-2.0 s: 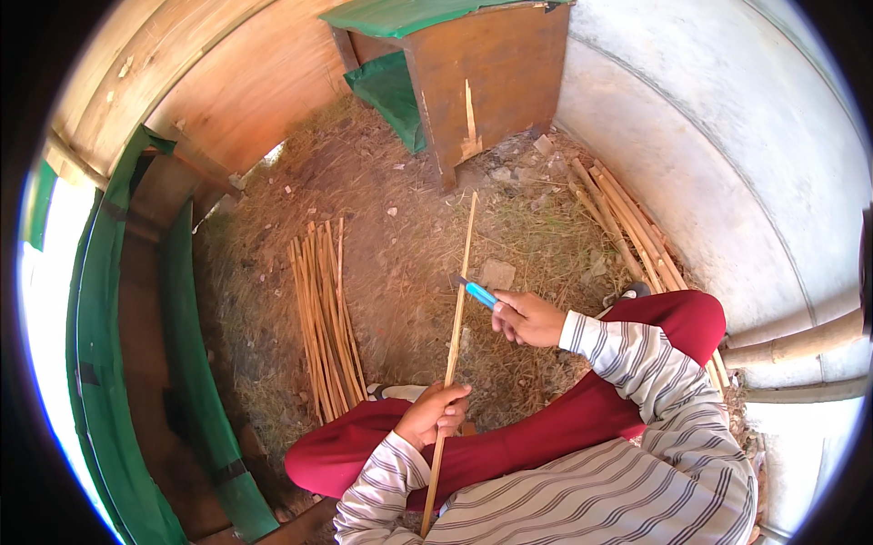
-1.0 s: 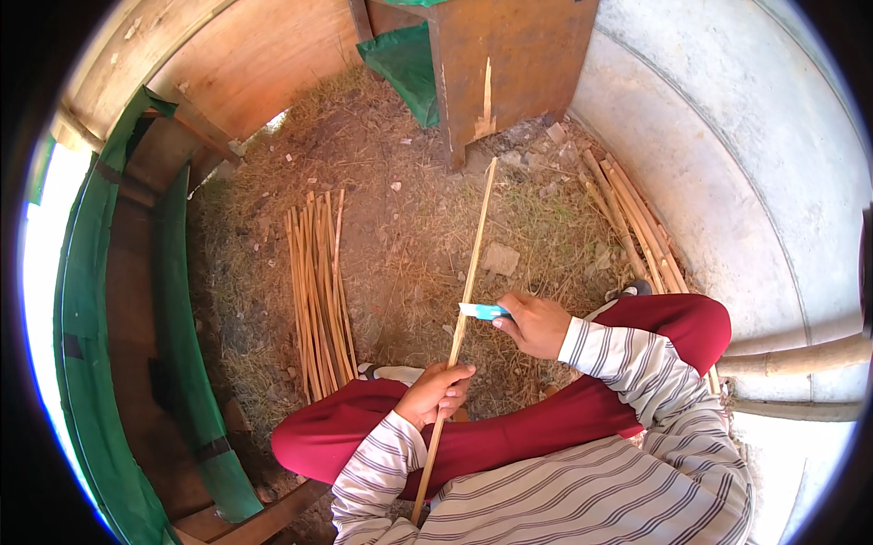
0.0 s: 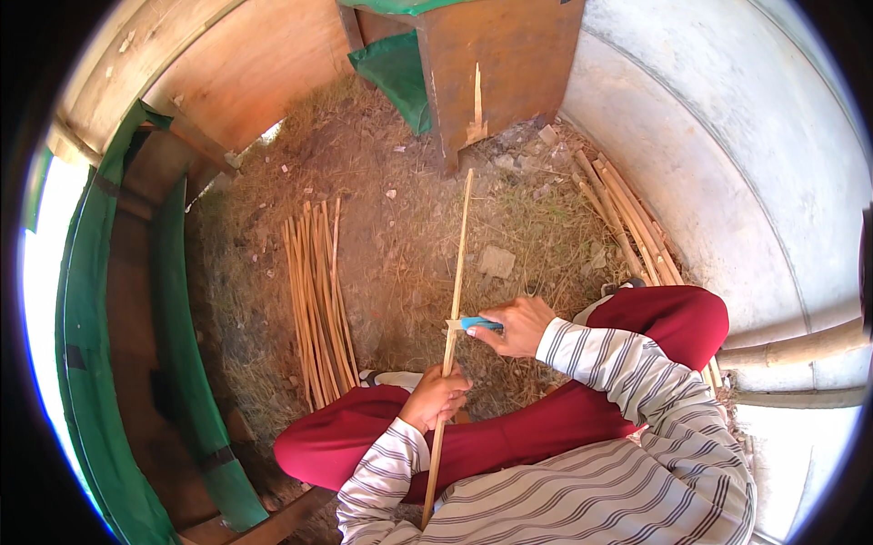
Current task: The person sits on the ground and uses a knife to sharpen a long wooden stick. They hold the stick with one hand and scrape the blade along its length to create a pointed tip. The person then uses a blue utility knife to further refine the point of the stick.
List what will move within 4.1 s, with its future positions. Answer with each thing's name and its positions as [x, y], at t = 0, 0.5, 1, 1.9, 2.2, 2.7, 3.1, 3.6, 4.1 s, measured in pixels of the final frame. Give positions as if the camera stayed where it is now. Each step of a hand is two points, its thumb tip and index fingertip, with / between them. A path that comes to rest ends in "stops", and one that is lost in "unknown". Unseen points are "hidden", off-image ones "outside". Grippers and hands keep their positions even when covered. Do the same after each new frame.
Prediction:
long thin wooden stick: [452, 341] [450, 339] [469, 343] [467, 344] [466, 345] [460, 345] stops
blue utility knife: [477, 324] [475, 321] [505, 267] [517, 253] [490, 338] [487, 329] [484, 327] [481, 325] [479, 322]
left hand: [470, 382]/[450, 382] [470, 378]/[454, 379] [480, 395]/[459, 393] [479, 402]/[459, 398] [479, 393]/[462, 390] [475, 387]/[460, 386] [474, 383]/[462, 383] stops
right hand: [474, 331]/[481, 318] [473, 328]/[482, 316] [500, 272]/[511, 267] [512, 257]/[525, 258] [488, 349]/[494, 337] [483, 339]/[489, 323] [480, 336]/[487, 323] stops

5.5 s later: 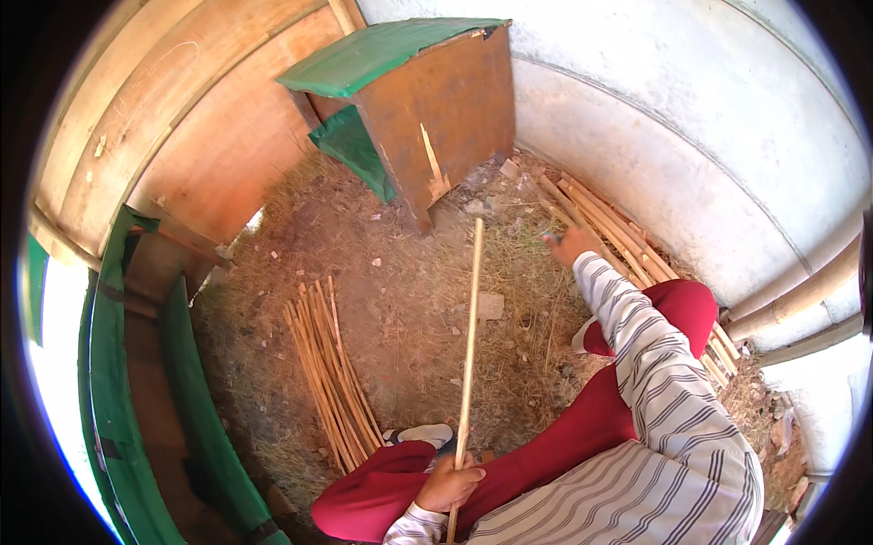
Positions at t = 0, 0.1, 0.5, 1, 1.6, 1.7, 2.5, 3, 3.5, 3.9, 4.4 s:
long thin wooden stick: [468, 377] [449, 377] [456, 388] [456, 390] [456, 387] [456, 387] [494, 393] [466, 388] [478, 401] [464, 399] [477, 404]
blue utility knife: [552, 238] [543, 235] [509, 322] [476, 372] [475, 376] [475, 374] [518, 281] [486, 376] [498, 337] [484, 339] [506, 282]
left hand: [485, 470]/[462, 473] [477, 468]/[454, 472] [482, 436]/[464, 438] [482, 429]/[466, 432] [477, 424]/[474, 424] [476, 424]/[473, 423] [495, 443]/[490, 444] [488, 430]/[479, 439] [494, 443]/[484, 447] [483, 441]/[476, 446] [487, 468]/[477, 473]
right hand: [539, 239]/[557, 246] [541, 237]/[558, 246] [521, 331]/[537, 325] [474, 379]/[483, 371] [475, 385]/[483, 370] [474, 384]/[481, 368] [507, 294]/[527, 297] [485, 383]/[496, 374] [492, 346]/[504, 339] [482, 344]/[495, 335] [503, 288]/[515, 286]

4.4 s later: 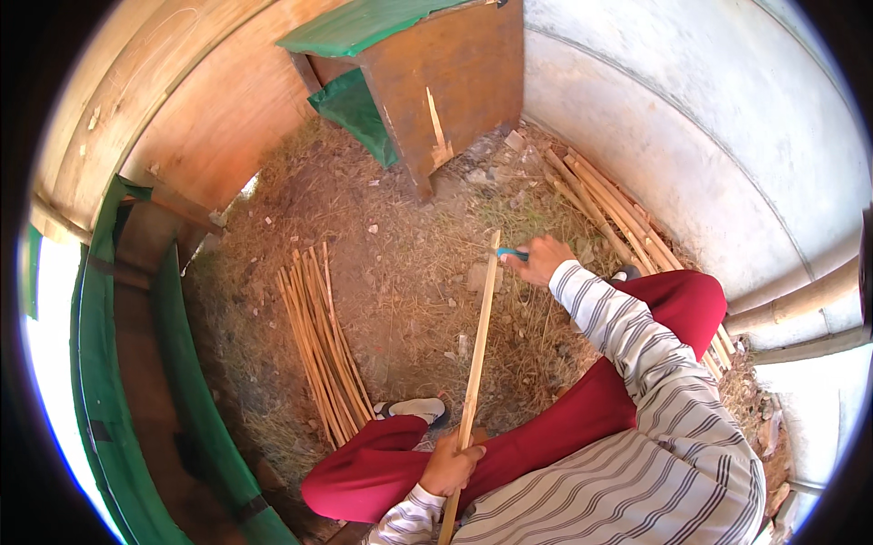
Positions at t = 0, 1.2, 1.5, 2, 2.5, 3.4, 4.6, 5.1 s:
long thin wooden stick: [475, 379] [458, 368] [469, 375] [473, 374] [459, 362] [466, 372] [460, 372] [452, 371]
blue utility knife: [510, 253] [479, 354] [492, 311] [497, 280] [478, 346] [487, 290] [481, 364] [470, 346]
left hand: [482, 446]/[472, 452] [482, 408]/[464, 409] [490, 418]/[472, 416] [490, 429]/[472, 425] [482, 413]/[464, 416] [486, 420]/[467, 420] [484, 412]/[467, 415] [479, 411]/[463, 412]
right hand: [507, 259]/[519, 258] [478, 366]/[487, 352] [488, 317]/[501, 310] [490, 290]/[504, 289] [474, 358]/[487, 344] [482, 298]/[495, 291] [475, 375]/[489, 363] [469, 349]/[484, 339]

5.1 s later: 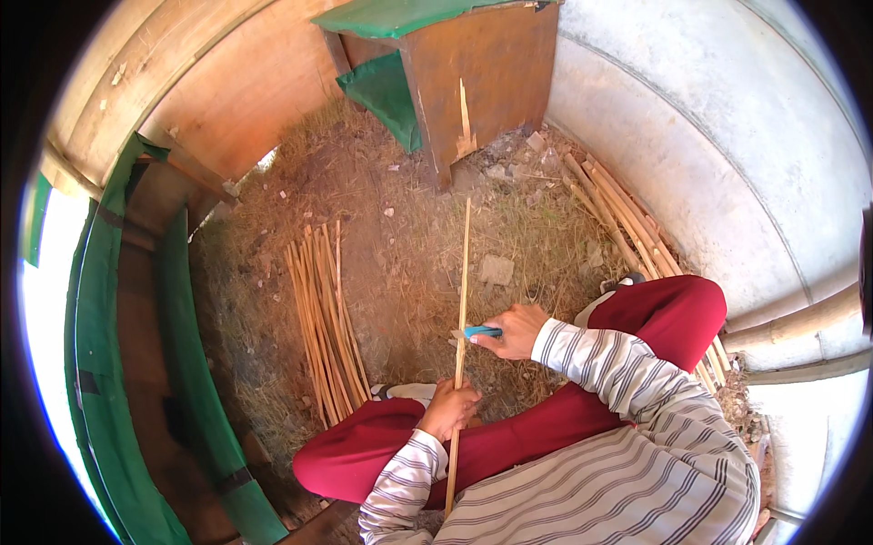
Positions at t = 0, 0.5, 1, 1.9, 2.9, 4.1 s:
long thin wooden stick: [460, 354] [493, 365] [464, 346] [467, 350] [463, 356] [473, 352]
blue utility knife: [480, 331] [540, 238] [512, 267] [484, 338] [483, 342] [495, 321]
left hand: [482, 396]/[467, 396] [498, 421]/[479, 418] [486, 400]/[466, 404] [488, 397]/[471, 400] [477, 395]/[474, 396] [486, 401]/[477, 400]
right hand: [480, 333]/[493, 326] [532, 238]/[547, 245] [512, 275]/[529, 264] [485, 345]/[496, 339] [483, 350]/[491, 338] [492, 329]/[502, 321]

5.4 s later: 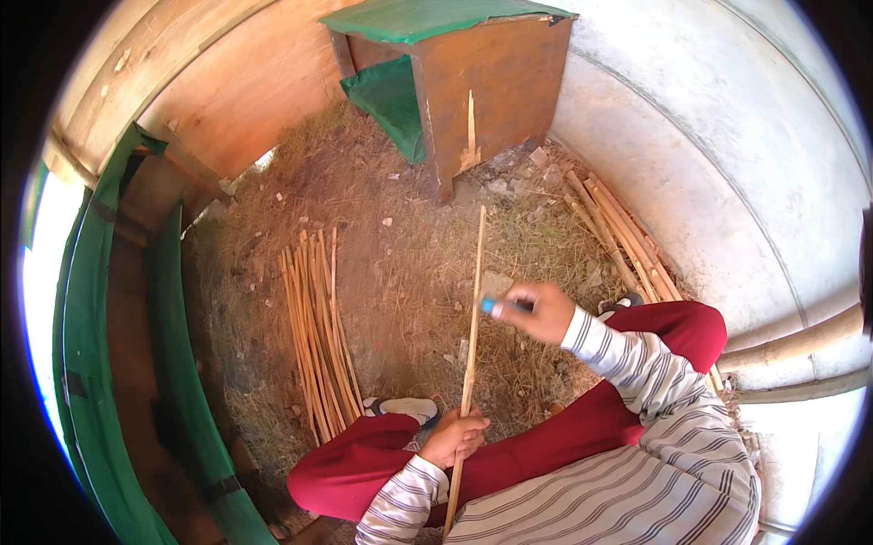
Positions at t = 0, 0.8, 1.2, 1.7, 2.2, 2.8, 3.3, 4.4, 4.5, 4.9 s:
long thin wooden stick: [471, 368] [466, 362] [466, 360] [466, 365] [471, 376] [476, 377] [488, 384] [478, 384] stops
blue utility knife: [502, 307] [487, 360] [487, 361] [486, 363] [492, 329] [506, 285] [535, 244] [532, 271] [526, 291] [498, 369]
left hand: [487, 422]/[471, 421] [487, 406]/[475, 407] [491, 402]/[475, 413] [490, 412]/[472, 414] [486, 421]/[471, 419] [489, 431]/[474, 430] [493, 435]/[480, 428] [492, 427]/[478, 425] stops
right hand: [499, 310]/[507, 310] [486, 368]/[495, 358] [485, 370]/[494, 359] [485, 372]/[492, 362] [485, 346]/[495, 337] [503, 291]/[516, 286] [532, 250]/[551, 250] [534, 285]/[543, 273] [525, 305]/[531, 292] [496, 375]/[502, 368]

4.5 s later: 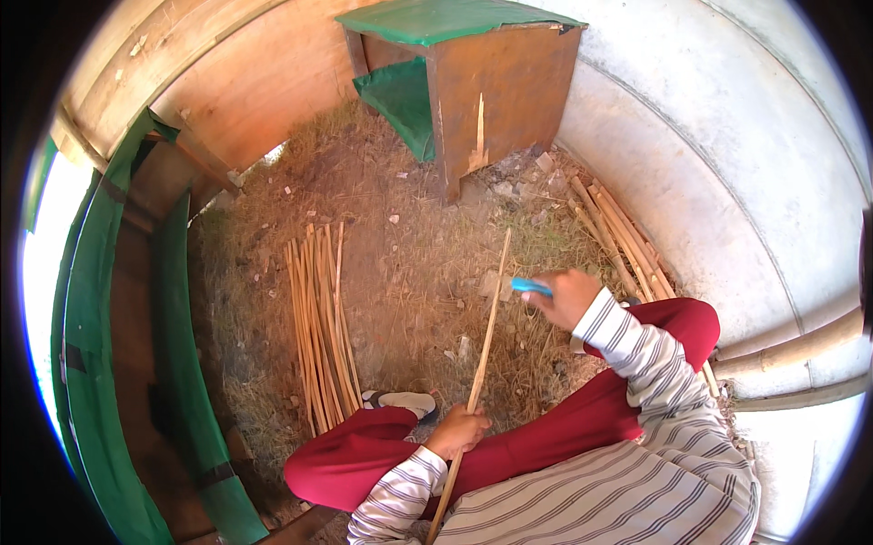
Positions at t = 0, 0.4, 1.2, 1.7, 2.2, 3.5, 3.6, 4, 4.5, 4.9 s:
long thin wooden stick: [479, 379] [480, 376] [482, 371] [499, 381] [478, 363] [475, 364] [475, 365] [472, 368] [476, 371] [487, 377]
blue utility knife: [529, 286] [499, 362] [508, 321] [547, 259] [537, 253] [495, 366] [495, 366] [493, 356] [502, 304] [559, 242]
left hand: [490, 422]/[476, 418] [493, 419]/[478, 416] [491, 427]/[482, 426] [495, 440]/[483, 437] [491, 424]/[476, 422] [487, 418]/[478, 423] [485, 418]/[479, 424] [483, 418]/[476, 422] [487, 423]/[477, 420] [490, 432]/[477, 429]
right hand: [528, 299]/[534, 288] [498, 367]/[503, 362] [506, 330]/[516, 321] [543, 257]/[557, 261] [540, 264]/[555, 261] [493, 374]/[502, 367] [493, 375]/[502, 365] [490, 362]/[501, 352] [503, 304]/[516, 306] [554, 238]/[570, 248]

